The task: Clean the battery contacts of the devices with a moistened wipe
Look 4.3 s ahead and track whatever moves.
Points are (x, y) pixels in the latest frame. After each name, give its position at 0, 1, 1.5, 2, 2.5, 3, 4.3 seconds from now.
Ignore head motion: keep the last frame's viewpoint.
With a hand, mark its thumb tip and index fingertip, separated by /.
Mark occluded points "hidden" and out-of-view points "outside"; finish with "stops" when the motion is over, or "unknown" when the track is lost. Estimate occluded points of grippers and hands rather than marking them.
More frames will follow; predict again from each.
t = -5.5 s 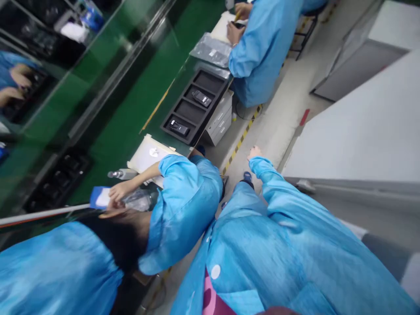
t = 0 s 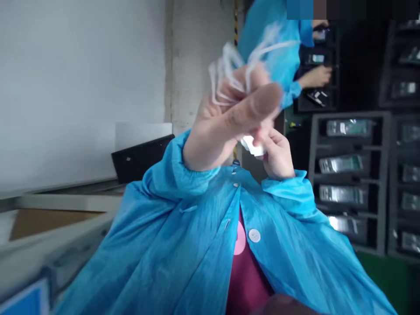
white cleaning wipe: hidden (229, 135) (223, 146) (234, 145) (214, 141) (230, 141) (223, 106)
bunch of translucent rectangular gaskets: (243, 68) (222, 147) (203, 145) (207, 165) (198, 130) (215, 130) hidden
left hand: (286, 93)/(252, 126) (224, 121)/(233, 128) (227, 145)/(223, 139) (225, 154)/(224, 154) (225, 139)/(215, 137) (223, 134)/(223, 134) (166, 150)/(168, 147)

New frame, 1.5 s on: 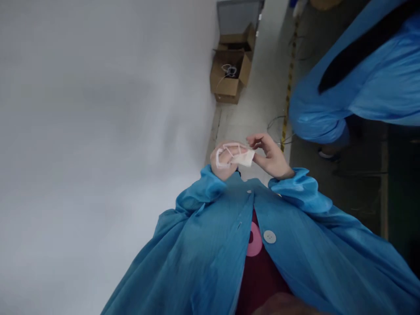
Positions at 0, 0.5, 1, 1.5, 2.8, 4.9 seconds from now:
white cleaning wipe: (243, 157) (254, 155) (237, 154) (251, 156) (246, 129) hidden
bunch of translucent rectangular gaskets: (226, 156) (229, 173) (224, 145) (238, 146) hidden hidden
left hand: (247, 157)/(244, 151) (245, 164)/(244, 163) (246, 153)/(238, 151) (245, 149)/(244, 151) (195, 166)/(197, 164) unknown
right hand: (247, 155)/(248, 143) (259, 144)/(263, 145) (244, 151)/(245, 150) (250, 150)/(249, 153) (244, 117)/(240, 121) unknown

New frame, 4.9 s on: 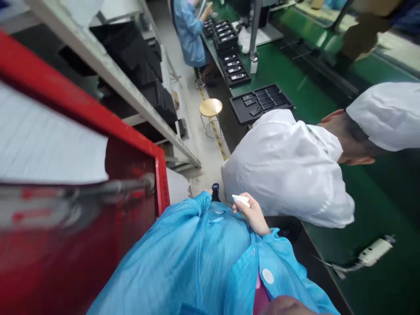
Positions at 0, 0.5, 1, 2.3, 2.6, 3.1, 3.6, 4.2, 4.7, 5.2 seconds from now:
white cleaning wipe: (241, 200) (226, 156) (229, 122) (258, 69) (253, 70) (258, 70) (256, 73) (258, 71) (256, 75) (255, 75)
bunch of translucent rectangular gaskets: hidden hidden hidden (219, 70) (219, 70) (212, 66) (255, 71) hidden hidden hidden
right hand: (237, 202)/(238, 202) (222, 155)/(224, 158) (225, 119)/(228, 124) (255, 68)/(257, 71) (253, 68)/(255, 70) (257, 70)/(259, 71) (255, 72)/(257, 74) (259, 70)/(259, 70) (252, 76)/(257, 74) (252, 75)/(257, 74)

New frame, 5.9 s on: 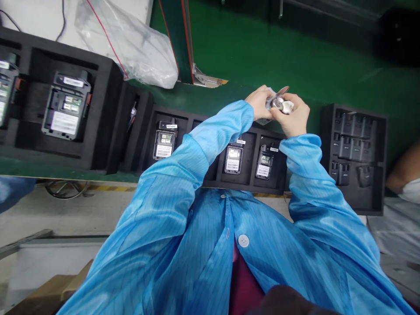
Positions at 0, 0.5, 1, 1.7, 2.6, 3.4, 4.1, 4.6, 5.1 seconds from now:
white cleaning wipe: (287, 107) (290, 106) (289, 108) (289, 108) (290, 106) (291, 106) (289, 106) (307, 95) (285, 103)
right hand: (272, 111)/(277, 100) (272, 110)/(280, 102) (273, 110)/(279, 101) (273, 111)/(278, 100) (273, 111)/(282, 103) (273, 110)/(281, 100) (271, 111)/(278, 101) (306, 99)/(310, 98) (284, 104)/(283, 106)

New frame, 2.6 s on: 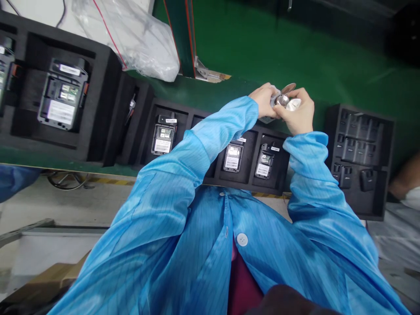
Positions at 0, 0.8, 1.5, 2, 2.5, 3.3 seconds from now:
white cleaning wipe: (293, 104) (294, 105) (292, 104) (312, 93) (288, 101) (290, 99)
right hand: (276, 109)/(286, 100) (276, 108)/(284, 97) (274, 109)/(282, 99) (310, 97)/(315, 96) (288, 102)/(287, 104) (290, 101)/(289, 99)

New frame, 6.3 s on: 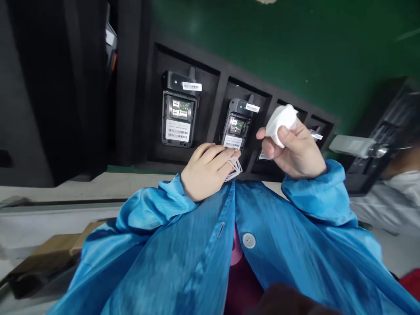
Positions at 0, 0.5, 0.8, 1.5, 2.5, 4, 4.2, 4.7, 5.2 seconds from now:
white cleaning wipe: (281, 123) (268, 146) (270, 151) (239, 132) (250, 125) (238, 133) (243, 133) (261, 147) (261, 158)
bunch of translucent rectangular gaskets: (233, 168) (224, 148) (226, 160) (235, 156) (237, 157) (236, 153) (237, 153) (210, 140) (224, 157)
left hand: (229, 168)/(247, 157) (255, 156)/(254, 149) (238, 162)/(244, 154) (232, 155)/(229, 159) (233, 155)/(230, 161) (233, 155)/(230, 162) (234, 155)/(230, 162) (238, 152)/(237, 148) (254, 163)/(252, 156)
right hand: (281, 128)/(272, 127) (261, 153)/(257, 153) (258, 154)/(260, 147) (247, 132)/(239, 131) (257, 123)/(254, 125) (246, 130)/(238, 130) (253, 129)/(245, 130) (254, 154)/(258, 145) (263, 168)/(260, 158)

